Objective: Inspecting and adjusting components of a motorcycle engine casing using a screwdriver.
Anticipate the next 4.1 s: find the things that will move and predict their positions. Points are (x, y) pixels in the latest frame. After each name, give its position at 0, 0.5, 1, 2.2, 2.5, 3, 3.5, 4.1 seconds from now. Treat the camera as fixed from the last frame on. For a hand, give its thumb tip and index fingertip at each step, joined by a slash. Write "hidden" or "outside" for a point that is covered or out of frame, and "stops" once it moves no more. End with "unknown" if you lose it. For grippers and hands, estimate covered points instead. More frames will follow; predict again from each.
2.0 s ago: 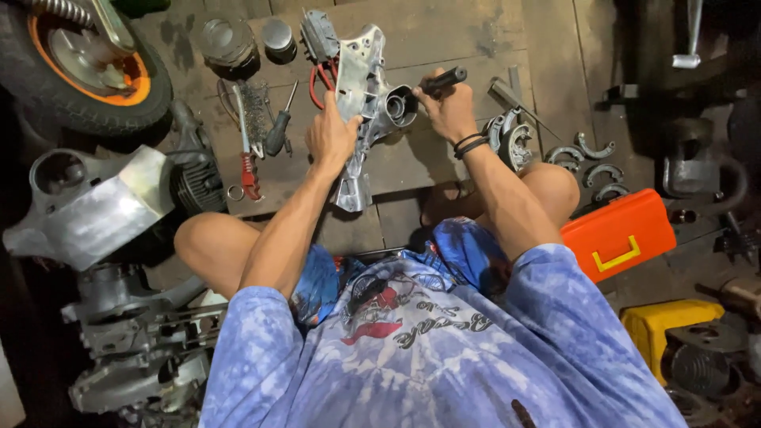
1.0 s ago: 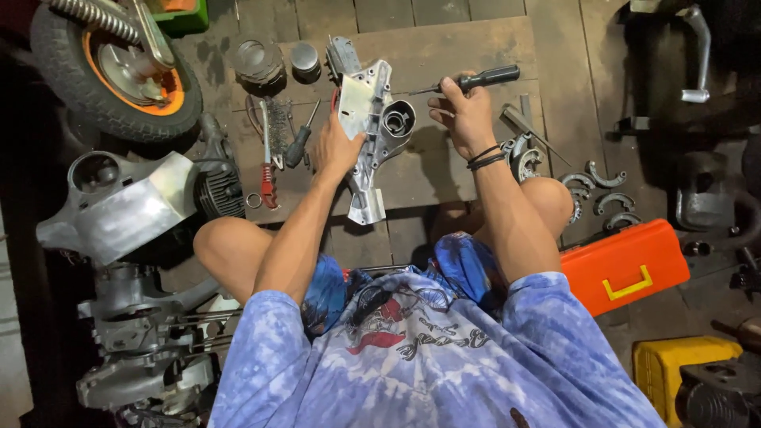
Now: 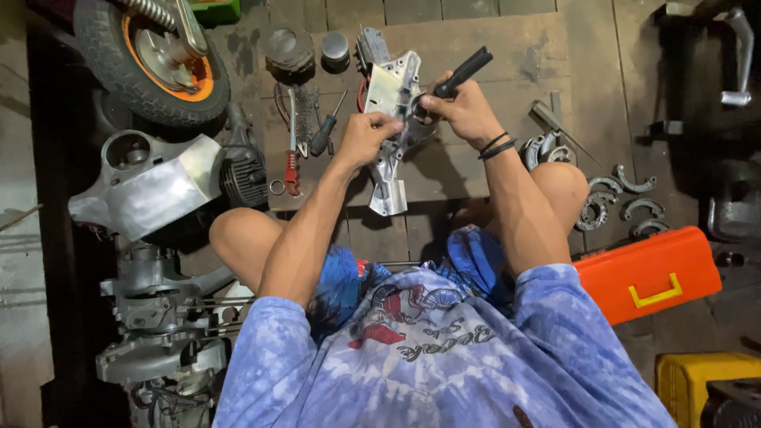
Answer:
silver aluminium engine casing with round bearing housing: (391, 124) (398, 125) (398, 122) (392, 105) (365, 103) (365, 106) (381, 115) (366, 139)
black-handled screwdriver: (449, 84) (520, 30) (502, 65) (484, 66) (473, 66) (451, 78) (452, 78) (466, 78)
left hand: (401, 124)/(400, 124) (369, 129)/(362, 131) (382, 119)/(359, 107) (374, 107)/(370, 109) (350, 107)/(349, 106) (351, 116)/(350, 113) (366, 117)/(364, 109) (348, 121)/(346, 141)
right hand: (420, 98)/(432, 98) (491, 38)/(499, 37) (483, 57)/(486, 51) (468, 62)/(464, 61) (453, 67)/(454, 55) (434, 71)/(427, 73) (433, 72)/(428, 75) (446, 77)/(453, 77)

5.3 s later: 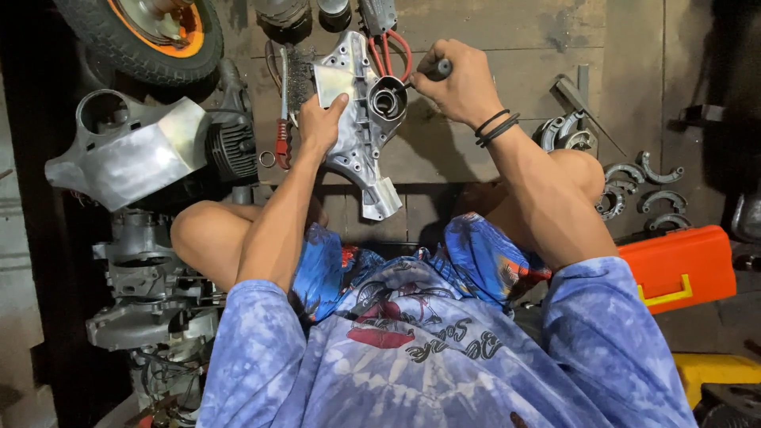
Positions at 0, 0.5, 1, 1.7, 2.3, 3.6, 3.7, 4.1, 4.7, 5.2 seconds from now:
black-handled screwdriver: (432, 73) (430, 80) (434, 86) (433, 97) (431, 104) (415, 129) (414, 136) (419, 128) stops
right hand: (415, 75)/(429, 73) (414, 83)/(428, 84) (420, 87)/(430, 87) (418, 101)/(428, 98) (417, 108)/(425, 102) (421, 143)/(418, 125) (418, 144)/(413, 133) (415, 135)/(419, 123) (420, 134)/(420, 124) (424, 131)/(423, 128)

